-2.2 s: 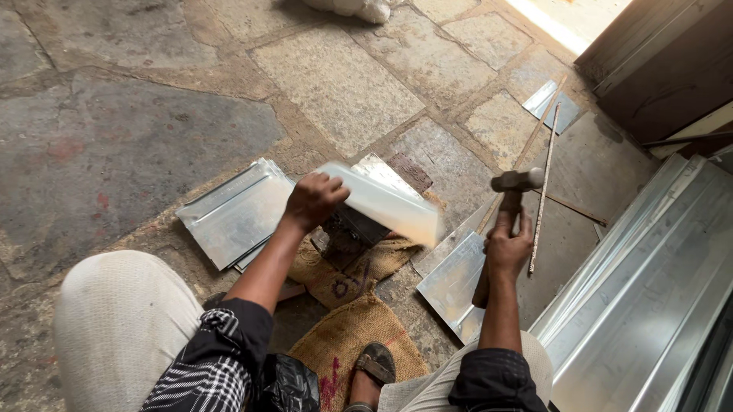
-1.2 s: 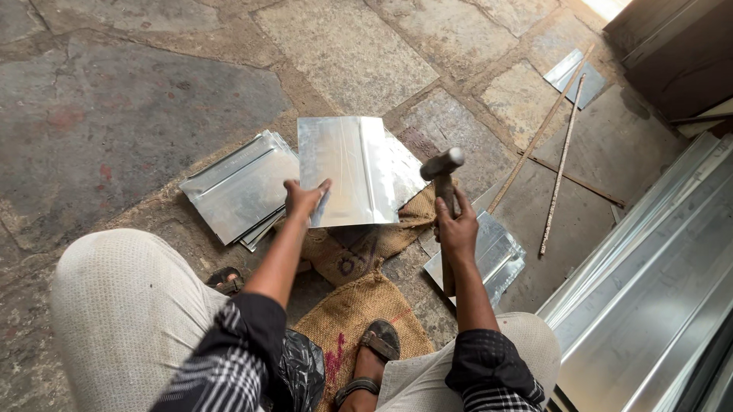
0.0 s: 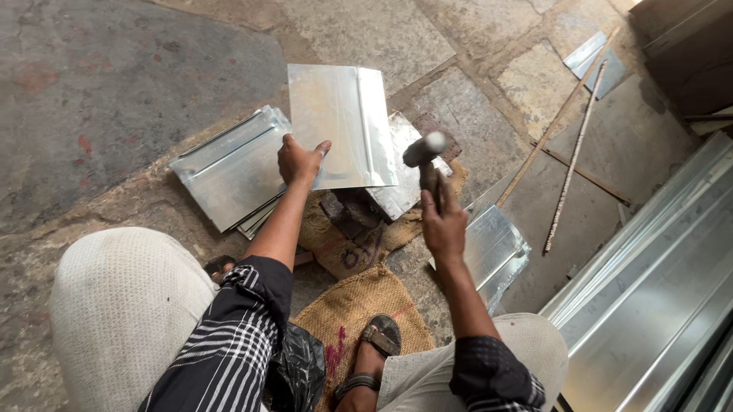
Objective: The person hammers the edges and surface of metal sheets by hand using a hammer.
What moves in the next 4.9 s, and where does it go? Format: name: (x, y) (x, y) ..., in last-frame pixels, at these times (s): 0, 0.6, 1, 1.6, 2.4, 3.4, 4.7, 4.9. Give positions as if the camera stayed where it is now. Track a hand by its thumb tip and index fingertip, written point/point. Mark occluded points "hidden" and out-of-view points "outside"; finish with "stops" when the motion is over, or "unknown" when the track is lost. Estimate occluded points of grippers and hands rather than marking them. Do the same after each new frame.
hammer with wooden handle: (428, 177) (413, 185) (403, 185) (410, 187) (421, 182) (416, 164) (427, 156) (424, 163)
ribbed metal sheet: (340, 126) (337, 127) (333, 137) (340, 138) (332, 154) (334, 161) (335, 180) (338, 182)
left hand: (329, 144)/(292, 141) (327, 146)/(292, 145) (320, 154)/(282, 150) (331, 158)/(293, 153) (317, 173)/(276, 166) (318, 177)/(279, 166) (317, 195)/(283, 177) (318, 194)/(277, 171)
right hand: (423, 194)/(438, 171) (413, 201)/(419, 193) (396, 201)/(405, 197) (398, 198)/(418, 192) (409, 186)/(432, 160) (407, 175)/(421, 151) (418, 172)/(434, 147) (411, 168)/(426, 139)

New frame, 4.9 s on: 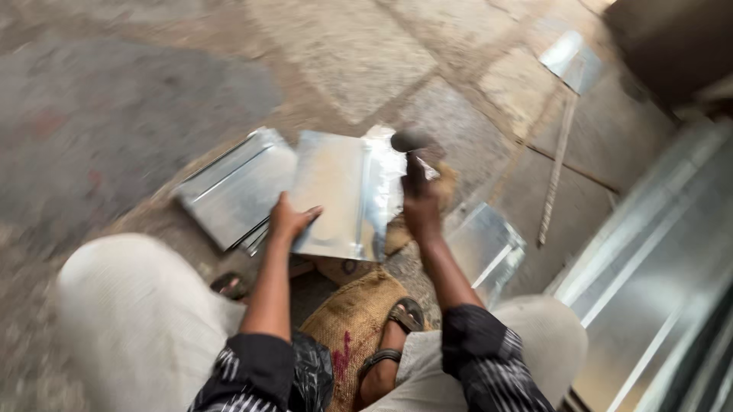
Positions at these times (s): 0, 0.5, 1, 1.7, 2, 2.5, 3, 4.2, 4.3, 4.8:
hammer with wooden handle: (413, 167) (396, 159) (401, 158) (410, 146) (404, 162) (394, 183) (398, 173) (572, 169) (572, 162) (530, 168)
ribbed metal sheet: (338, 196) (333, 194) (333, 197) (335, 196) (334, 196) (333, 197) (331, 190) (477, 258) stops
left hand: (320, 209)/(280, 192) (315, 209)/(277, 195) (316, 211)/(279, 196) (316, 210)/(280, 197) (317, 211)/(278, 196) (316, 209)/(277, 196) (315, 203)/(277, 198) (311, 209)/(316, 207) (251, 187)/(247, 195) (211, 223)/(193, 249)
right hand: (402, 174)/(413, 145) (392, 167)/(400, 138) (401, 164)/(408, 135) (404, 160)/(411, 130) (399, 173)/(405, 147) (391, 192)/(394, 170) (394, 188)/(395, 166) (565, 171)/(599, 146) (562, 169)/(593, 144) (522, 179)/(545, 148)

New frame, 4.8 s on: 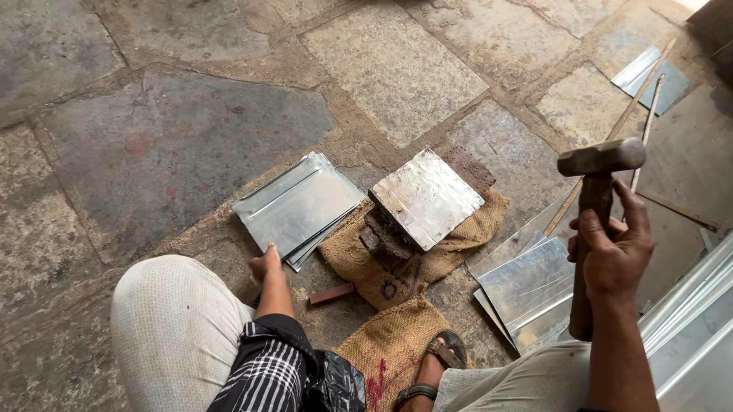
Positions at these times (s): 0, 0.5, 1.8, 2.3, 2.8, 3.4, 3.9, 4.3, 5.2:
hammer with wooden handle: (596, 203) (578, 203) (558, 187) (518, 197) (536, 150) (465, 183) (433, 213) (548, 146) (445, 211)
ribbed metal sheet: (298, 207) (298, 185) (399, 217) (384, 222) (371, 240) (366, 233) (366, 224) (374, 207) (375, 201)
left hand: (273, 236)/(256, 259) (272, 207)/(265, 204) (367, 186)/(340, 190) (364, 232)/(339, 224) (357, 247)/(323, 239) (356, 243)/(325, 242) (358, 235)/(328, 234) (362, 215)/(332, 213) (364, 211)/(334, 209)
right hand: (586, 214)/(614, 181) (568, 216)/(597, 182) (551, 202)/(574, 169) (515, 208)/(533, 177) (525, 170)/(555, 132) (460, 196)/(472, 168) (441, 219)/(452, 192) (510, 176)/(555, 142) (458, 223)/(464, 197)

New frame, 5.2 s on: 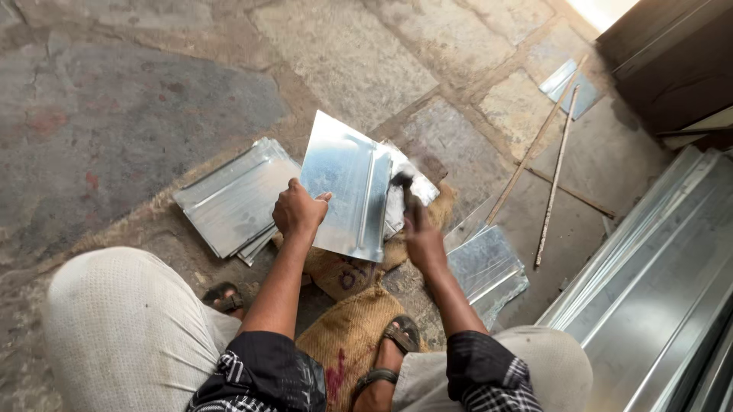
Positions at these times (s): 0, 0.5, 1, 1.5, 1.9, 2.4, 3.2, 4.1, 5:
hammer with wooden handle: (410, 200) (660, 157) (465, 156) (399, 201) (610, 117) (446, 170) (548, 149) (643, 156) (443, 175)
ribbed metal sheet: (345, 188) (347, 181) (352, 173) (349, 165) (351, 157) (353, 159) (354, 154) (349, 150) (334, 185)
left hand: (330, 198)/(298, 195) (331, 188)/(300, 187) (334, 179)/(306, 178) (335, 170)/(305, 167) (337, 163)/(308, 161) (340, 161)/(312, 157) (337, 158)/(310, 156) (334, 157)/(306, 157) (317, 197)/(286, 196)
right hand: (422, 212)/(428, 188) (604, 166)/(637, 146) (461, 192)/(469, 181) (416, 207)/(418, 207) (579, 131)/(576, 123) (440, 208)/(441, 199) (521, 189)/(516, 178) (551, 190)/(539, 176) (442, 204)/(438, 193)

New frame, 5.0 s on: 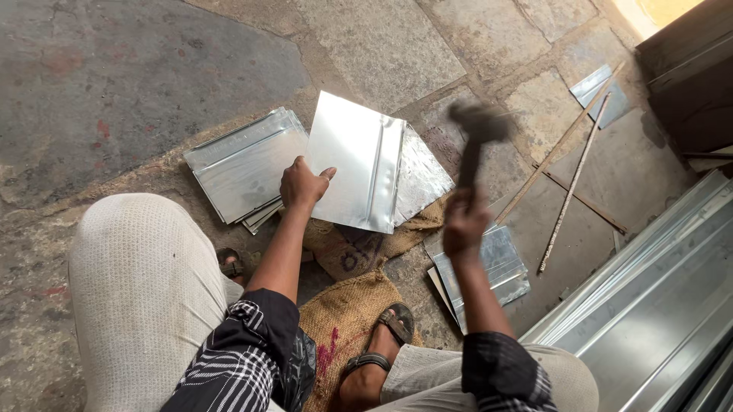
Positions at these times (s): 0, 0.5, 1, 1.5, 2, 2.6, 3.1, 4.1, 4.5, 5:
hammer with wooden handle: (470, 162) (581, 117) (561, 117) (466, 154) (435, 162) (440, 157) (422, 178) (466, 163) (504, 146) (452, 151)
ribbed metal sheet: (354, 162) (357, 177) (355, 185) (351, 189) (347, 195) (350, 201) (346, 197) (354, 194) (355, 195) (345, 194)
left hand: (335, 172)/(305, 168) (337, 185)/(304, 172) (334, 192)/(301, 180) (332, 197)/(299, 183) (330, 201)/(298, 186) (328, 203)/(294, 189) (328, 203)/(295, 189) (332, 201)/(298, 187) (332, 200)/(300, 187) (330, 198)/(295, 183)
right hand: (465, 190)/(461, 180) (524, 163)/(516, 150) (524, 160)/(514, 159) (465, 183)/(458, 193) (439, 182)/(438, 189) (436, 180)/(436, 186) (429, 196)/(428, 202) (454, 188)/(453, 189) (490, 179)/(485, 180) (450, 181)/(448, 187)

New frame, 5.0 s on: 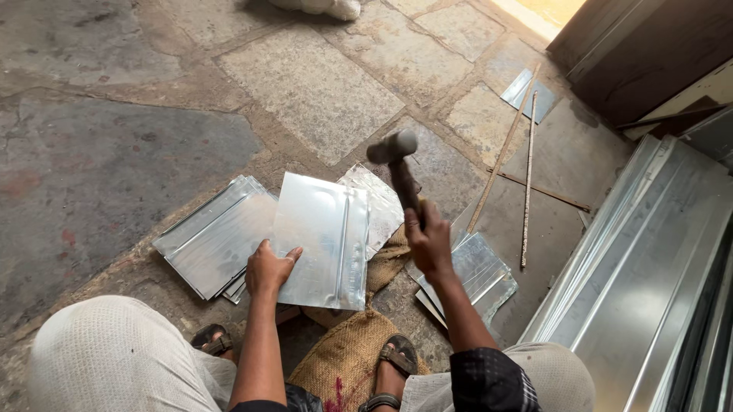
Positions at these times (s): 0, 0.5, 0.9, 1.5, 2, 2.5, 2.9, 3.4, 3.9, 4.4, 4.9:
hammer with wooden handle: (403, 183) (401, 204) (419, 194) (422, 191) (467, 177) (491, 158) (413, 189) (403, 214) (389, 217) (413, 207) (456, 185)
ribbed metal sheet: (320, 241) (328, 238) (326, 234) (324, 231) (325, 230) (325, 226) (327, 223) (322, 225) (322, 221) (326, 215) (327, 213)
left hand: (305, 250)/(270, 242) (307, 245)/(274, 239) (307, 244)/(275, 239) (306, 241)/(275, 237) (307, 240)/(272, 233) (305, 237)/(270, 231) (307, 235)/(274, 230) (307, 233)/(275, 229) (305, 231)/(272, 226) (307, 228)/(275, 222) (308, 223)/(277, 218)
right hand: (407, 210)/(409, 215) (404, 226)/(404, 233) (413, 220)/(412, 223) (416, 217)/(415, 216) (447, 209)/(444, 196) (462, 199)/(455, 191) (414, 217)/(411, 226) (409, 230)/(409, 233) (403, 229)/(405, 235) (407, 229)/(409, 232) (437, 218)/(432, 213)

